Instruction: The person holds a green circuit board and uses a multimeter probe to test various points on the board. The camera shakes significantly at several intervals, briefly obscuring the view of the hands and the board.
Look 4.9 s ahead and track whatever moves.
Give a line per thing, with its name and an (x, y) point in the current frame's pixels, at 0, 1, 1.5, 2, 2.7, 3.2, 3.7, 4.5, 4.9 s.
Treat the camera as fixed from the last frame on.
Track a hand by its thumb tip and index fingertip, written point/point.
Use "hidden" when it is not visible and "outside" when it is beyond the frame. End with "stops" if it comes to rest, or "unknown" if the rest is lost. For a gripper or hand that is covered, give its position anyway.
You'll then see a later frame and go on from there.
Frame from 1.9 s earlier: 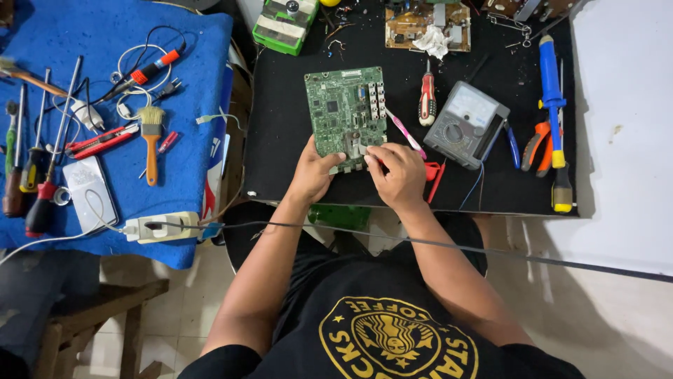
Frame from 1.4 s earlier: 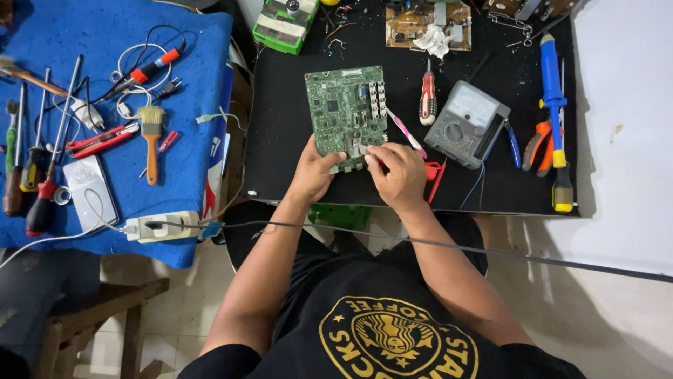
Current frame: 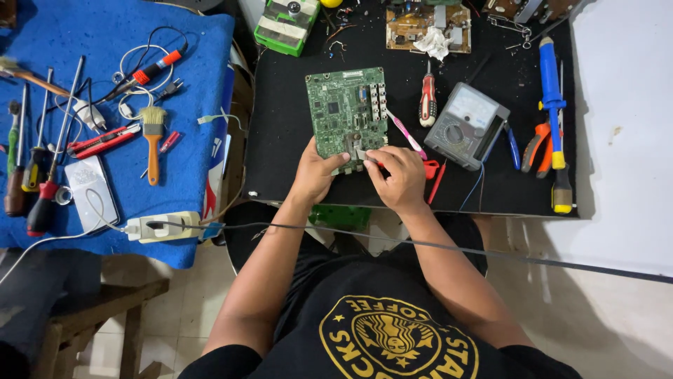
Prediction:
right hand: (367, 159)/(367, 152) (368, 160)/(368, 153) (370, 156)/(372, 149) (368, 156)/(369, 149) (368, 155)/(369, 149) (368, 155)/(370, 149) (369, 153)/(370, 146) (370, 155)/(376, 143) (371, 154)/(380, 145)

